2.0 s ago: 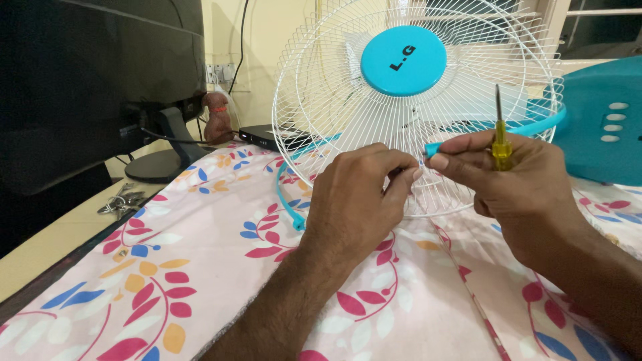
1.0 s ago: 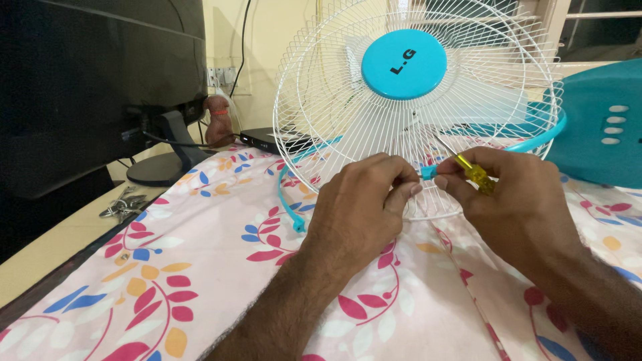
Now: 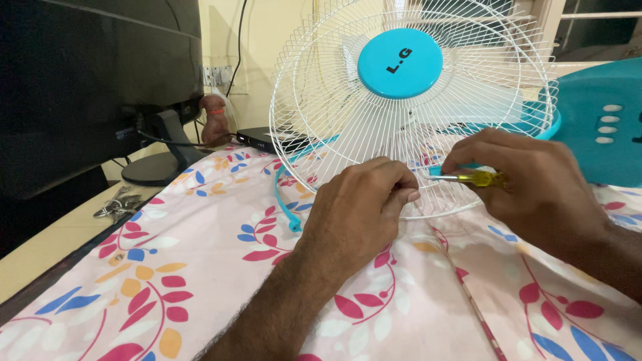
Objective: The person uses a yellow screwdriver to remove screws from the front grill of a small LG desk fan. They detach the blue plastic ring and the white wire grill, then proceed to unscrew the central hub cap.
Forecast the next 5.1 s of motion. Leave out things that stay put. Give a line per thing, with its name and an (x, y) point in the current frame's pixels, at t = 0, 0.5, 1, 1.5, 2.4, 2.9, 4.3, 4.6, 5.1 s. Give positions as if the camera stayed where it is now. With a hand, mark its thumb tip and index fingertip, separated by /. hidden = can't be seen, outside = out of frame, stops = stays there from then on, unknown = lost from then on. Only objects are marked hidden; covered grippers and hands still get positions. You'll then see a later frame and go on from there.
yellow screwdriver: (471, 178) (484, 180) (522, 152) (477, 123) (463, 164) (475, 155) stops
blue plastic ring: (552, 128) (551, 132) (535, 109) stops
small metal screw: (419, 167) (443, 157) (464, 148) (413, 144) (413, 160) (415, 161) stops
left hand: (413, 193)/(406, 191) (423, 206)/(431, 201) (413, 184)/(409, 179) (398, 151)/(399, 146) (408, 163)/(404, 149) (399, 166)/(406, 146) (403, 162)/(410, 145) (404, 162)/(409, 145) (411, 158)/(411, 147)
right hand: (481, 186)/(455, 164) (464, 192)/(457, 170) (482, 163)/(485, 149) (427, 149)/(423, 136) (427, 171)/(426, 156) (432, 166)/(435, 153) stops

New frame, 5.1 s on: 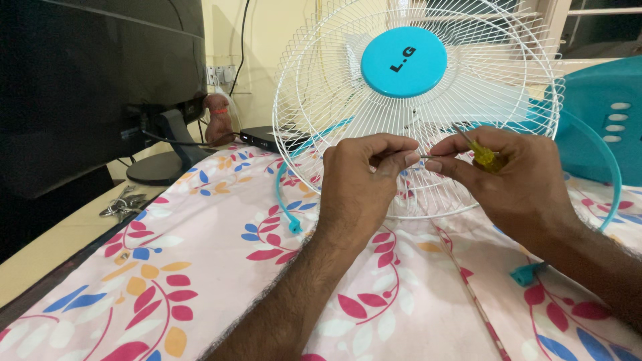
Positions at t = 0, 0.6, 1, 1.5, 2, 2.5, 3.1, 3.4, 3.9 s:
yellow screwdriver: (480, 151) (477, 153) (479, 155) (476, 151) (482, 153) (481, 157) (474, 157) (467, 168) (467, 167)
left hand: (415, 156)/(415, 145) (412, 161)/(414, 151) (411, 162)/(412, 155) (414, 161)/(415, 156) (413, 158)/(412, 158) (404, 160)/(413, 146) stops
right hand: (438, 166)/(442, 156) (436, 164)/(441, 154) (438, 167)/(445, 154) (439, 162)/(446, 152) (439, 168)/(444, 158) (433, 173)/(434, 157) (441, 157)/(445, 185) (426, 171)/(430, 159) (433, 171)/(434, 174)

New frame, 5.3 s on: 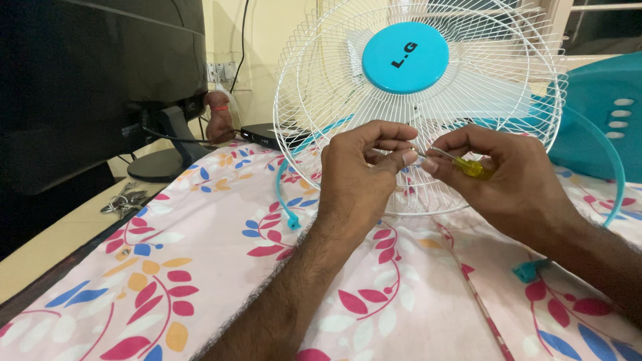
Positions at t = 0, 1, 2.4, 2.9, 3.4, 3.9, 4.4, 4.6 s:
yellow screwdriver: (464, 164) (471, 159) (471, 159) (467, 162) (464, 165) (536, 129) (586, 116) (587, 114)
blue plastic ring: (544, 100) (544, 100) (544, 100) (544, 100) (544, 100) (569, 110) (491, 126) (480, 115)
small metal screw: (420, 154) (422, 154) (422, 154) (318, 109) hidden hidden hidden hidden
left hand: (415, 157)/(415, 136) (415, 155)/(416, 136) (413, 157)/(415, 142) (311, 119)/(307, 109) (259, 211)/(241, 190) (302, 209)/(293, 190) (286, 181)/(286, 194) (266, 130)/(261, 147)
right hand: (431, 167)/(433, 156) (435, 166)/(436, 152) (435, 158)/(439, 170) (437, 164)/(438, 154) (434, 169)/(435, 159) (500, 113)/(485, 128) (555, 100)/(551, 117) (561, 111)/(558, 126)

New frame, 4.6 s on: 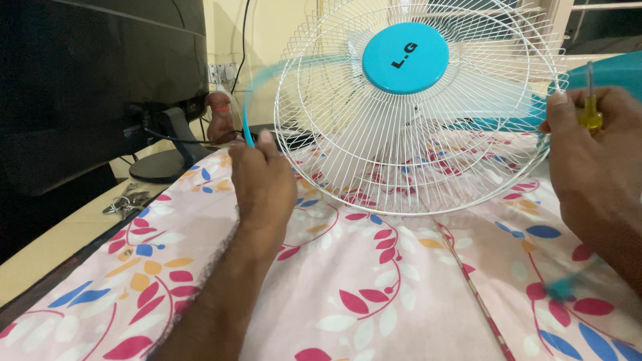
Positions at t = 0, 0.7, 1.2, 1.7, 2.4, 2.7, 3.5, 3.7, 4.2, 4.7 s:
yellow screwdriver: (591, 110) (635, 125) (636, 117) (592, 105) (605, 106) (584, 113) (532, 135) (534, 134) (530, 139) (529, 142)
blue plastic ring: (481, 112) (540, 11) (578, 17) (443, 172) (474, 179) (463, 170) (438, 129) (442, 133) (334, 70) (281, 59)
left hand: (266, 129)/(262, 147) (230, 119)/(258, 127) (206, 122)/(222, 131) (328, 126)/(348, 148) (384, 175)/(396, 190) (361, 162)/(371, 158) (339, 156)/(354, 163) (357, 167)/(368, 189) (279, 144)/(289, 133) (238, 127)/(245, 122)
right hand: (565, 107)/(562, 123) (600, 142)/(594, 142) (609, 118)/(580, 131) (546, 97)/(532, 88) (547, 84)/(545, 100) (544, 88)/(537, 88) (483, 141)/(518, 69) (484, 143)/(517, 70) (477, 157)/(483, 99) (473, 159)/(471, 122)

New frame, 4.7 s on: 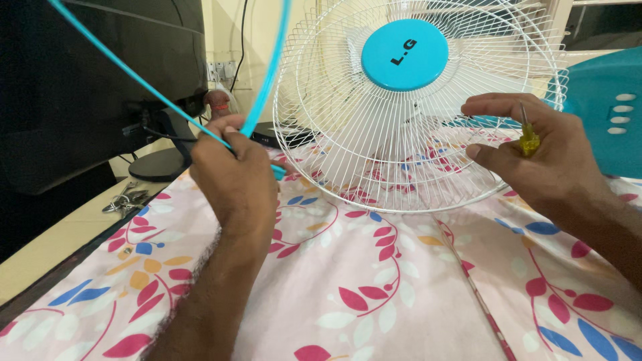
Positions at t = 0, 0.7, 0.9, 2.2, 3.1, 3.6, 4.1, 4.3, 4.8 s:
yellow screwdriver: (528, 137) (528, 139) (528, 140) (525, 140) (546, 128) (584, 109) (594, 115) (603, 116) (618, 114)
blue plastic ring: (277, 55) (277, 29) (215, 32) (215, 33) (210, 18) stops
left hand: (234, 124)/(242, 119) (248, 172)/(246, 175) (254, 166)/(246, 180) (213, 155)/(98, 133) (331, 178)/(332, 157) (338, 172)/(291, 127) (324, 150)/(312, 128) (302, 145)/(291, 123) (260, 132)/(272, 139)
right hand: (471, 156)/(470, 118) (469, 159)/(468, 128) (469, 157)/(466, 129) (465, 160)/(463, 139) (487, 144)/(494, 111) (526, 127)/(576, 94) (530, 122)/(577, 104) (532, 121)/(575, 108) (545, 115)/(567, 116)

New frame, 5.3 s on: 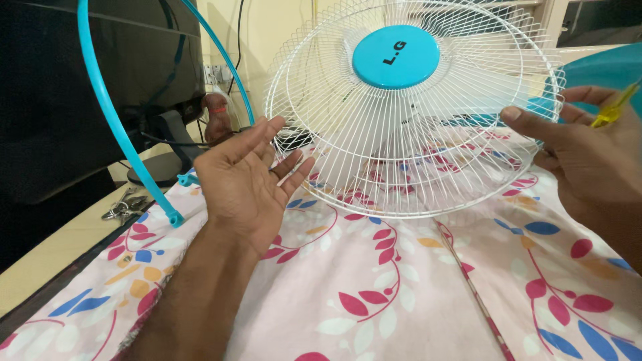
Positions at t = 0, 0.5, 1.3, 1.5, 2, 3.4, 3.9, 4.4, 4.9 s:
yellow screwdriver: (614, 108) (632, 113) (639, 97) (638, 99) (634, 104) (518, 87) (510, 84) (524, 62) (561, 48)
white wire front grill with blue LG cap: (396, 58) (397, 44) (412, 30) (421, 13) (403, 74) (406, 81) (407, 83) (410, 84) (417, 74)
left hand: (256, 122)/(283, 120) (249, 123)/(274, 115) (239, 117)/(245, 112) (225, 113)/(258, 120) (245, 122)/(272, 165) (293, 117)/(243, 131) (296, 120)/(245, 130) (296, 121)/(246, 133) (295, 108)/(245, 114)
right hand: (519, 118)/(560, 109) (546, 120)/(550, 101) (575, 102)/(580, 95) (593, 80)/(564, 100) (580, 143)/(569, 130) (499, 96)/(513, 78) (488, 93)/(496, 76) (503, 65)/(510, 57) (588, 50)/(569, 58)

